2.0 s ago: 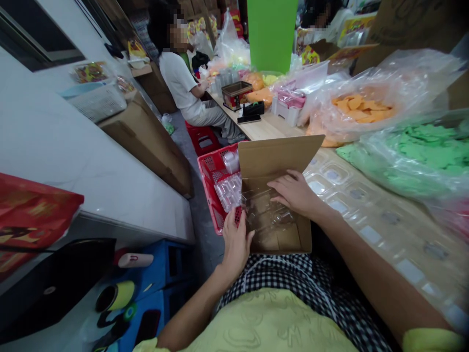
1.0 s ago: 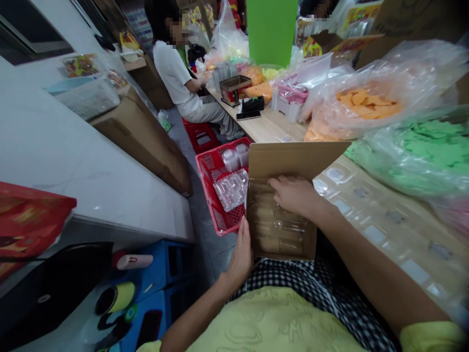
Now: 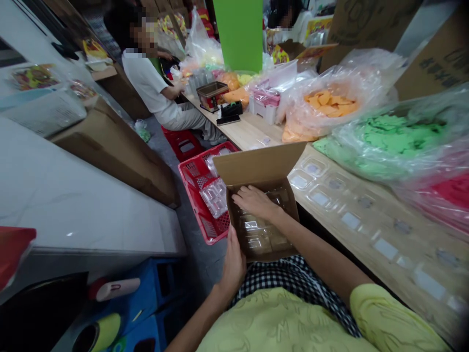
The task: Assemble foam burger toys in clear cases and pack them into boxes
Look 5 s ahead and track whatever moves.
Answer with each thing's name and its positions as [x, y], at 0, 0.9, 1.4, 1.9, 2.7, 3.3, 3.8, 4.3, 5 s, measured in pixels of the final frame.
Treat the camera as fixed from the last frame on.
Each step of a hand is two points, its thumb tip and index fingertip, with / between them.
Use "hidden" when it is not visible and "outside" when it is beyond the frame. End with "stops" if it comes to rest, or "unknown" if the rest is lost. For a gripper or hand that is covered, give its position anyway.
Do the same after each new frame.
open cardboard display box: [262, 205] [263, 204] [265, 203] [262, 204] [262, 204] [262, 201] [261, 201] [265, 201] [207, 120]
clear plastic divider tray: [264, 227] [263, 226] [265, 226] [262, 225] [260, 225] [260, 223] [262, 224] [264, 222] [215, 149]
left hand: [240, 251]/[233, 230] [239, 253]/[233, 230] [240, 253]/[235, 229] [240, 251]/[233, 230] [251, 247]/[235, 225] [252, 249]/[236, 226] [250, 249]/[236, 227] [250, 249]/[237, 227] [189, 153]/[187, 150]
right hand: [237, 202]/[238, 201] [249, 206]/[239, 197] [241, 215]/[237, 206] [255, 209]/[259, 194] [259, 206]/[266, 195] [271, 254]/[257, 224] [285, 246]/[277, 238] [284, 247]/[277, 248] [302, 240]/[291, 239]

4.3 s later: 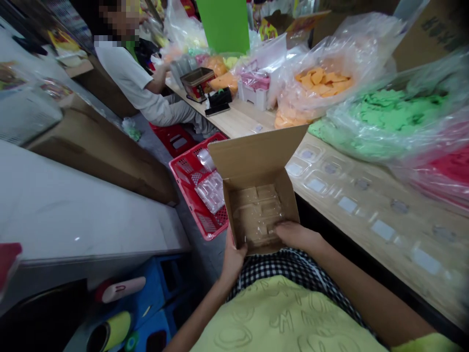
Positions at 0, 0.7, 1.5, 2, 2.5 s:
open cardboard display box: [259, 194] [189, 112] [213, 95] [224, 88] [269, 75]
clear plastic divider tray: [259, 215] [201, 143] [221, 117] [229, 106] [266, 88]
left hand: [247, 242]/[233, 222] [173, 150]/[172, 146] unknown
right hand: [281, 238]/[274, 239] [296, 233]/[284, 233] unknown

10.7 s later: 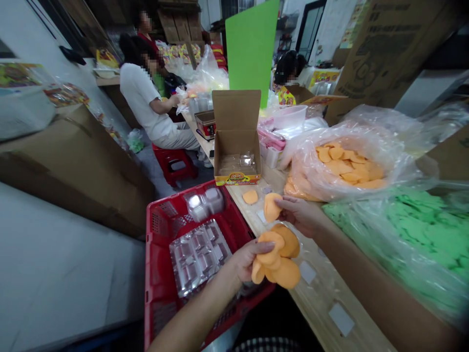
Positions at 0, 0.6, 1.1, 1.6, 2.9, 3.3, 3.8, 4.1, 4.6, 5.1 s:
bunch of orange foam slices: [276, 257] [272, 280] [267, 278] [267, 270] [251, 263] [269, 257] [277, 251] [275, 255] [293, 258] [334, 289]
orange foam slice: [272, 206] [263, 210] [262, 216] [267, 211] stops
orange foam slice: hidden hidden hidden hidden hidden hidden [325, 269] [310, 271] [316, 273] [316, 273]
left hand: [273, 247]/[284, 245] [266, 268]/[279, 265] [264, 267]/[275, 260] [262, 258]/[273, 256] [245, 250]/[258, 249] [260, 244]/[271, 243] [271, 242]/[280, 238] [271, 245]/[279, 239] [287, 244]/[300, 244] [317, 255]/[353, 270]
right hand: [276, 201]/[272, 205] [269, 216]/[265, 217] [276, 215]/[261, 214] [273, 212]/[264, 211] [287, 235]/[286, 234] [295, 242]/[300, 258] [330, 265]/[328, 266] [315, 266]/[316, 271] [331, 277]/[327, 268] [354, 294]/[355, 294]

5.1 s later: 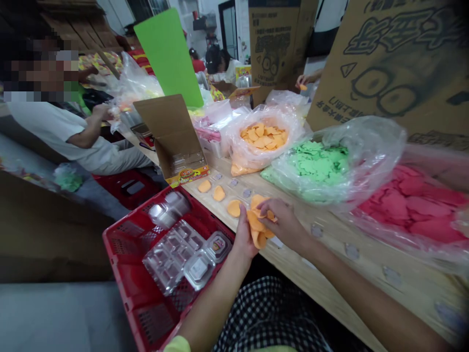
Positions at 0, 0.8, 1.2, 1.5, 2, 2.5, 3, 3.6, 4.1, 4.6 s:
bunch of orange foam slices: [259, 221] [247, 219] [251, 219] [265, 214] [275, 212] [277, 216] [287, 219] [321, 227] [317, 228] [322, 234]
orange foam slice: [259, 203] [278, 240] [279, 236] [281, 235] stops
orange foam slice: hidden hidden hidden hidden [318, 244] [312, 260] [307, 253] [316, 255] stops
orange foam slice: hidden hidden hidden hidden hidden hidden hidden [326, 239] [355, 285] [353, 284]
left hand: [245, 205]/[267, 204] [236, 207]/[253, 205] [240, 207]/[256, 205] [253, 205]/[272, 204] [265, 207]/[276, 204] [265, 210]/[277, 206] [275, 212]/[289, 209] [308, 220]/[325, 220] [304, 219]/[316, 216] [310, 223]/[322, 221]
right hand: [262, 216]/[262, 215] [281, 231]/[279, 228] [283, 228]/[277, 224] [269, 247]/[273, 240] [324, 241]/[317, 237] [315, 251]/[312, 250] [313, 263]/[316, 265] [332, 240]/[338, 243] [363, 279]/[360, 277] [362, 279]/[358, 276]

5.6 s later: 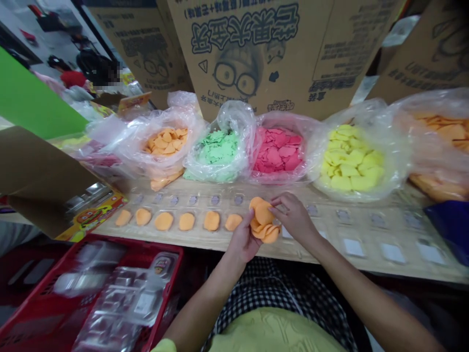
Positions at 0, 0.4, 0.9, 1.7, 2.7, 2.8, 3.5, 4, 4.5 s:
bunch of orange foam slices: [264, 220] [259, 215] [263, 216] [292, 226] [310, 224] [322, 225] [342, 234] [339, 229] [347, 234]
orange foam slice: [264, 211] [291, 218] [291, 227] hidden hidden hidden hidden hidden hidden
orange foam slice: hidden hidden hidden [325, 220] [330, 234] [337, 233] hidden hidden hidden
orange foam slice: hidden hidden hidden hidden hidden hidden [365, 230] [362, 240] [358, 241]
left hand: [254, 210]/[265, 208] [252, 207]/[262, 206] [256, 208]/[267, 207] [296, 225]/[289, 206] [318, 227]/[307, 203] [332, 233]/[319, 204] [350, 233]/[341, 211] [346, 228]/[339, 207] [354, 232]/[347, 211]
right hand: [271, 206]/[271, 206] [299, 222]/[297, 223] [294, 240]/[290, 241] [332, 228]/[326, 225] [336, 230]/[327, 224] [340, 221]/[333, 215] [377, 244]/[363, 238] [363, 260]/[362, 240] [358, 261]/[357, 241]

